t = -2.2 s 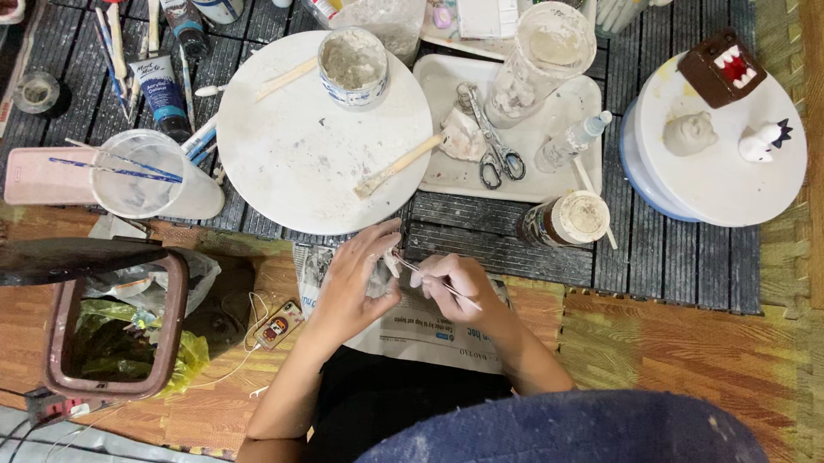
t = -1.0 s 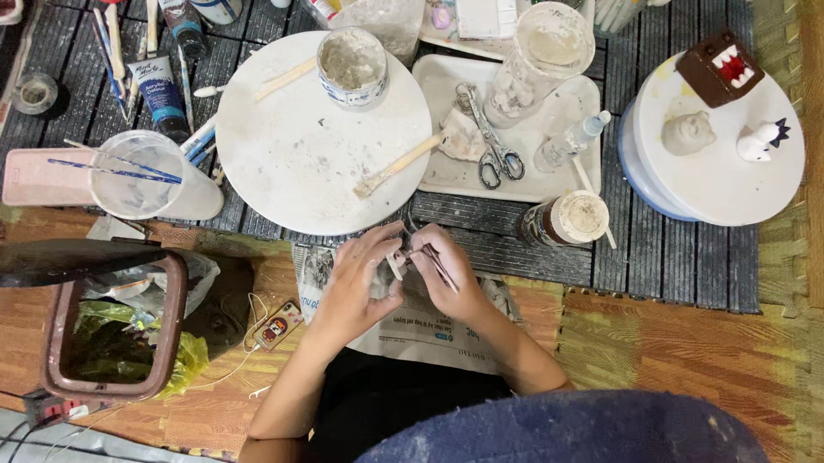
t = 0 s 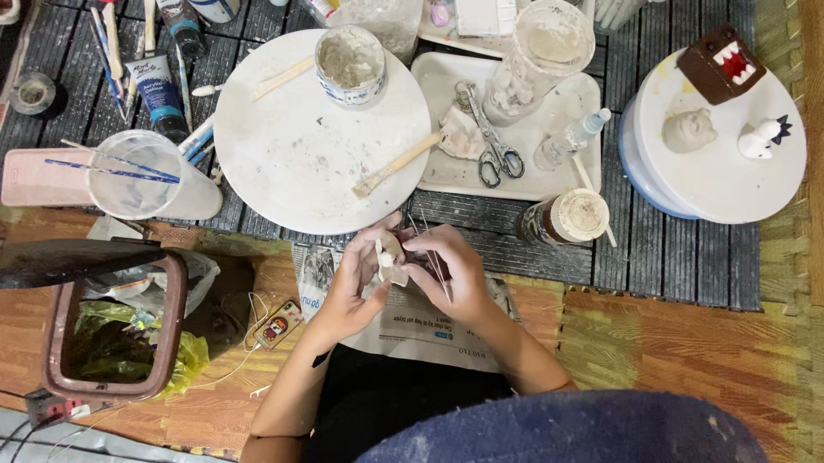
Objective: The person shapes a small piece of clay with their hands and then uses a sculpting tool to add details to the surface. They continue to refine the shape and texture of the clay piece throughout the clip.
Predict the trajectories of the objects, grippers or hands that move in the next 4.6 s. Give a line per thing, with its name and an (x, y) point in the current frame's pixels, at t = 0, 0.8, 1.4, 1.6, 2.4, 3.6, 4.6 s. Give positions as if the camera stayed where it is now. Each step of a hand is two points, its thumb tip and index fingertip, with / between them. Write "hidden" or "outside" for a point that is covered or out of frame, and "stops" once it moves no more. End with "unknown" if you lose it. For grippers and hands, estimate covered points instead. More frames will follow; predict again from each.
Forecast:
small pale clay piece: (390, 258) (378, 253) (387, 261) (385, 260) (356, 253) (396, 265) (354, 234)
thin metal sculpting tools: (433, 261) (435, 270) (428, 267) (428, 268) (442, 266) (420, 235) (405, 228)
left hand: (389, 282)/(384, 229) (378, 277)/(371, 222) (392, 286)/(385, 238) (394, 287)/(384, 238) (342, 272)/(352, 212) (378, 238)/(394, 242) (359, 235)/(352, 218)
right hand: (407, 265)/(412, 246) (408, 268)/(414, 258) (402, 262)/(407, 252) (400, 267)/(407, 254) (426, 267)/(426, 244) (412, 228)/(405, 234) (369, 229)/(373, 218)

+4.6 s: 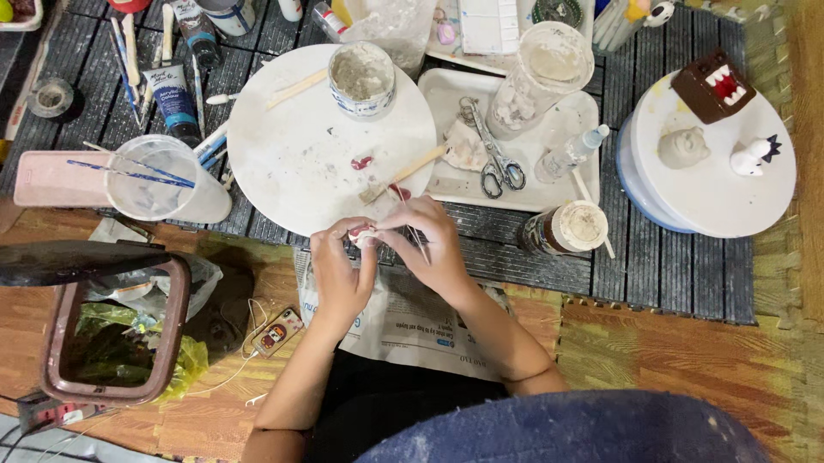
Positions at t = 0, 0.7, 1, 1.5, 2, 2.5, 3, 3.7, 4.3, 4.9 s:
small pale clay piece: (364, 238) (368, 242) (368, 242) (371, 246) (379, 254) (374, 247) (370, 256) (376, 257) (373, 262) (377, 270)
thin metal sculpting tools: (415, 234) (422, 241) (420, 245) (416, 257) (423, 255) (431, 257) (447, 261) (431, 262) (442, 271) (437, 290)
left hand: (369, 240)/(362, 223) (374, 246)/(370, 231) (374, 246)/(367, 231) (371, 250)/(368, 235) (375, 253)/(377, 244) (376, 255)/(374, 233) (373, 253)/(372, 243) (381, 256)/(376, 248) (366, 253)/(382, 251) (384, 263)/(385, 256)
right hand: (380, 234)/(384, 223) (389, 237)/(393, 228) (389, 241)/(392, 232) (392, 249)/(394, 240) (397, 249)/(401, 241) (413, 250)/(405, 240) (423, 257)/(416, 249) (408, 264)/(410, 254) (410, 274)/(424, 263) (397, 271)/(416, 268)

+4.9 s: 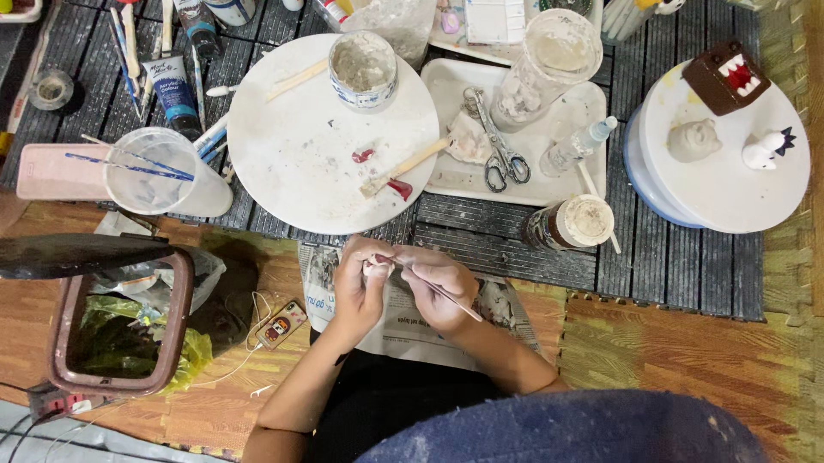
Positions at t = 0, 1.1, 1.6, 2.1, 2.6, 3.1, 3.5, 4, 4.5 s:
small pale clay piece: (377, 268) (374, 265) (378, 272) (377, 249) (393, 245) (519, 109) (572, 29) (582, 17) (576, 4)
thin metal sculpting tools: (438, 289) (442, 284) (441, 290) (437, 257) (450, 246) (572, 148) (601, 71) (630, 26) (619, 29)
left hand: (384, 261)/(386, 254) (376, 261)/(384, 255) (383, 264)/(387, 260) (368, 244)/(380, 226) (384, 257)/(384, 233) (497, 104)/(507, 76) (585, 12)/(565, 18) outside outside
right hand: (398, 270)/(417, 267) (406, 272)/(421, 267) (402, 276)/(422, 272) (414, 252)/(413, 239) (413, 245)/(425, 229) (522, 125)/(536, 91) (572, 52)/(598, 21) outside outside/(597, 18)

